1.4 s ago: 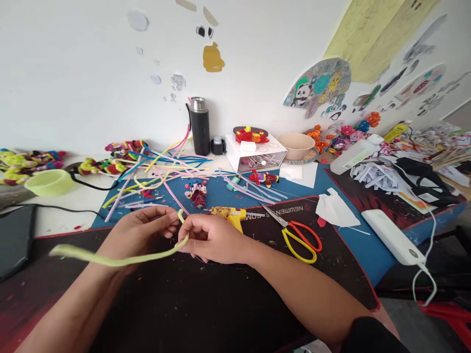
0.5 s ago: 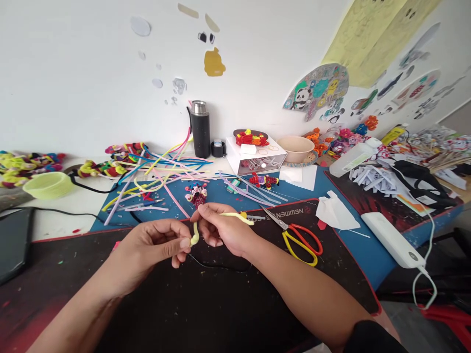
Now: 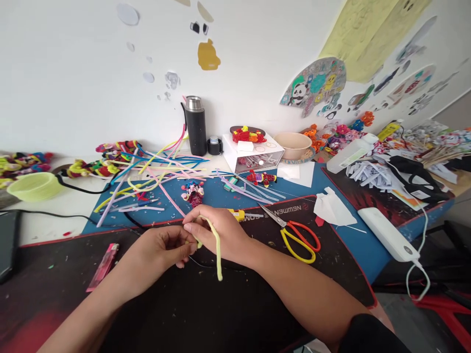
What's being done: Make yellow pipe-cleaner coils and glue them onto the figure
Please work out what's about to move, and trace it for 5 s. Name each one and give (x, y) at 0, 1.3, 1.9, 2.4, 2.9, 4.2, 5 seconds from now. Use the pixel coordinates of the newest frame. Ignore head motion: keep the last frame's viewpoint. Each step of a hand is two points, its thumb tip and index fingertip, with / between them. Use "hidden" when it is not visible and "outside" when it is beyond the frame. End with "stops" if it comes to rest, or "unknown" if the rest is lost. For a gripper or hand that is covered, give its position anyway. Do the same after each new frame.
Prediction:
yellow pipe cleaner: (215, 233) (199, 209) (192, 222) (192, 209) (190, 211) (159, 227) (171, 231)
left hand: (202, 247)/(193, 255) (194, 227)/(184, 228) (190, 221)/(183, 224) (190, 219)/(187, 223) (193, 224)/(184, 226) (138, 200)/(135, 212) (163, 210)/(156, 224)
right hand: (184, 228)/(183, 226) (191, 207)/(198, 215) (184, 214)/(195, 220) (177, 223)/(188, 224) (183, 225)/(189, 228) (192, 207)/(191, 215) (171, 239)/(180, 242)

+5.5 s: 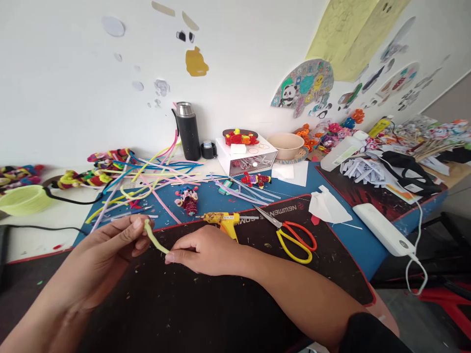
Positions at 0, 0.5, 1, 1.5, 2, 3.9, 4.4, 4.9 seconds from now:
yellow pipe cleaner: (158, 245) (175, 257) (179, 251) (177, 248) (181, 247) (187, 248) (171, 221) (172, 226)
left hand: (150, 218)/(144, 237) (177, 229)/(172, 231) (171, 229)/(170, 231) (176, 227)/(170, 232) (177, 228)/(173, 234) (175, 229)/(171, 230) (171, 224)/(167, 232) (172, 226)/(161, 247)
right hand: (158, 262)/(167, 268) (164, 240)/(168, 236) (171, 229)/(176, 232) (169, 230)/(176, 231) (165, 236)/(180, 236) (169, 225)/(189, 225) (160, 241)/(177, 235) (164, 234)/(177, 240)

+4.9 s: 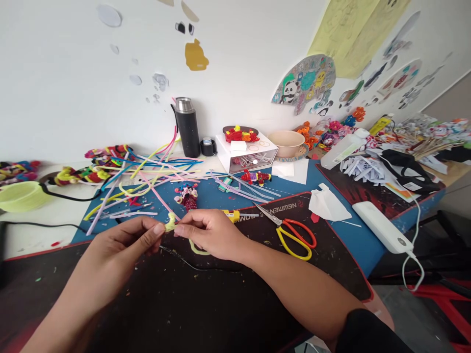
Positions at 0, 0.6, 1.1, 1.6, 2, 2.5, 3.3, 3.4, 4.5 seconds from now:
yellow pipe cleaner: (171, 224) (177, 245) (174, 240) (171, 227) (167, 241) (179, 254) (170, 235) (177, 238) (180, 257)
left hand: (172, 223)/(161, 244) (173, 249)/(169, 261) (171, 248)/(165, 255) (173, 227)/(160, 243) (167, 242)/(156, 259) (174, 268)/(162, 276) (171, 235)/(157, 254) (176, 238)/(161, 256) (180, 253)/(167, 269)
right hand: (163, 231)/(177, 237) (177, 238)/(179, 239) (180, 236)/(181, 239) (174, 236)/(175, 239) (160, 256)/(165, 254) (177, 244)/(178, 246) (175, 239)/(178, 244) (173, 242)/(178, 247) (174, 249)/(173, 251)

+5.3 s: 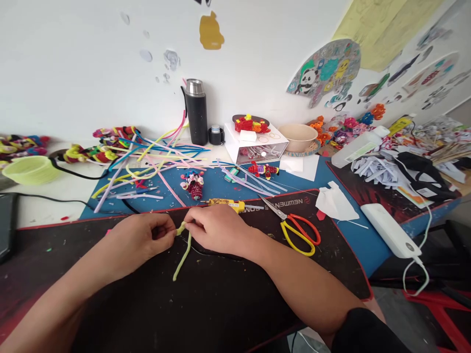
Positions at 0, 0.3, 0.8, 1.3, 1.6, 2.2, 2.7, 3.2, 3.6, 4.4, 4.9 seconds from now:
yellow pipe cleaner: (188, 240) (191, 243) (189, 241) (190, 237) (191, 237) (191, 235) (185, 223) (185, 237) (175, 218) (182, 239) (180, 222)
left hand: (180, 234)/(169, 244) (178, 232)/(168, 242) (179, 222)/(170, 232) (178, 220)/(166, 233) (178, 222)/(164, 238) (180, 223)/(168, 236) (185, 218)/(180, 219) (181, 214)/(174, 217) (171, 213)/(169, 216) (185, 237)/(177, 244) (187, 222)/(179, 228)
right hand: (188, 224)/(186, 228) (183, 227)/(184, 230) (182, 226)/(183, 232) (166, 232)/(180, 228) (164, 232)/(181, 232) (167, 230)/(182, 225) (168, 223)/(185, 223) (164, 232)/(177, 237) (163, 234)/(179, 235) (182, 231)/(187, 233) (183, 226)/(183, 229)

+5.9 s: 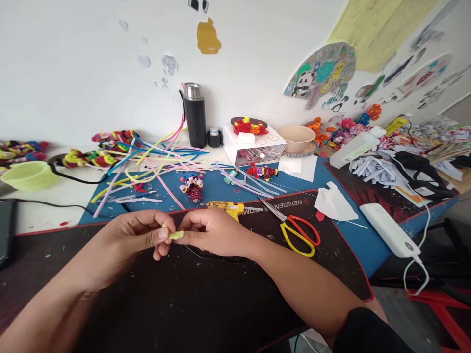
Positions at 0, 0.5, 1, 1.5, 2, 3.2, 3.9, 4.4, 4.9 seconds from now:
yellow pipe cleaner: (176, 235) (180, 238) (178, 229) (184, 242) (180, 222) (179, 231) (177, 246) (175, 229) (178, 215)
left hand: (174, 227)/(171, 235) (184, 239)/(177, 243) (173, 226)/(166, 236) (188, 249)/(178, 256) (187, 216)/(178, 223) (180, 229)/(170, 239) (182, 248)/(170, 256) (180, 224)/(169, 235) (180, 214)/(172, 214)
right hand: (160, 246)/(179, 242) (182, 233)/(187, 237) (183, 234)/(187, 228) (184, 229)/(186, 231) (179, 231)/(180, 236) (186, 224)/(184, 226) (184, 233)/(184, 237) (176, 235)/(188, 238) (178, 224)/(184, 235)

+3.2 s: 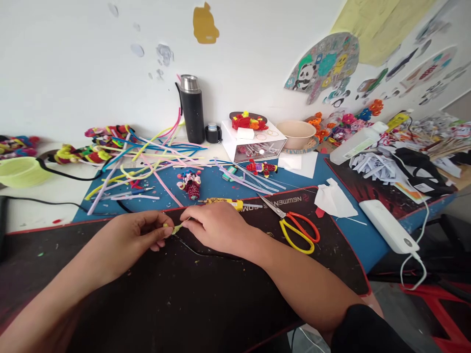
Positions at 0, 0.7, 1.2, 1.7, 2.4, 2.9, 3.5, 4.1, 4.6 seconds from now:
yellow pipe cleaner: (177, 228) (175, 244) (172, 226) (175, 212) (175, 220) (175, 242) (177, 225) (174, 218) (176, 215)
left hand: (177, 227)/(168, 237) (179, 246)/(167, 254) (177, 221)/(166, 232) (176, 212)/(169, 212) (175, 218)/(171, 221) (179, 224)/(174, 232) (180, 224)/(177, 225) (180, 218)/(175, 220) (180, 220)/(177, 213)
right hand: (184, 222)/(182, 224) (182, 231)/(182, 235) (174, 233)/(186, 235) (175, 222)/(181, 233) (165, 228)/(175, 227) (165, 235)/(182, 237) (174, 230)/(187, 233) (171, 222)/(174, 224) (174, 215)/(178, 223)

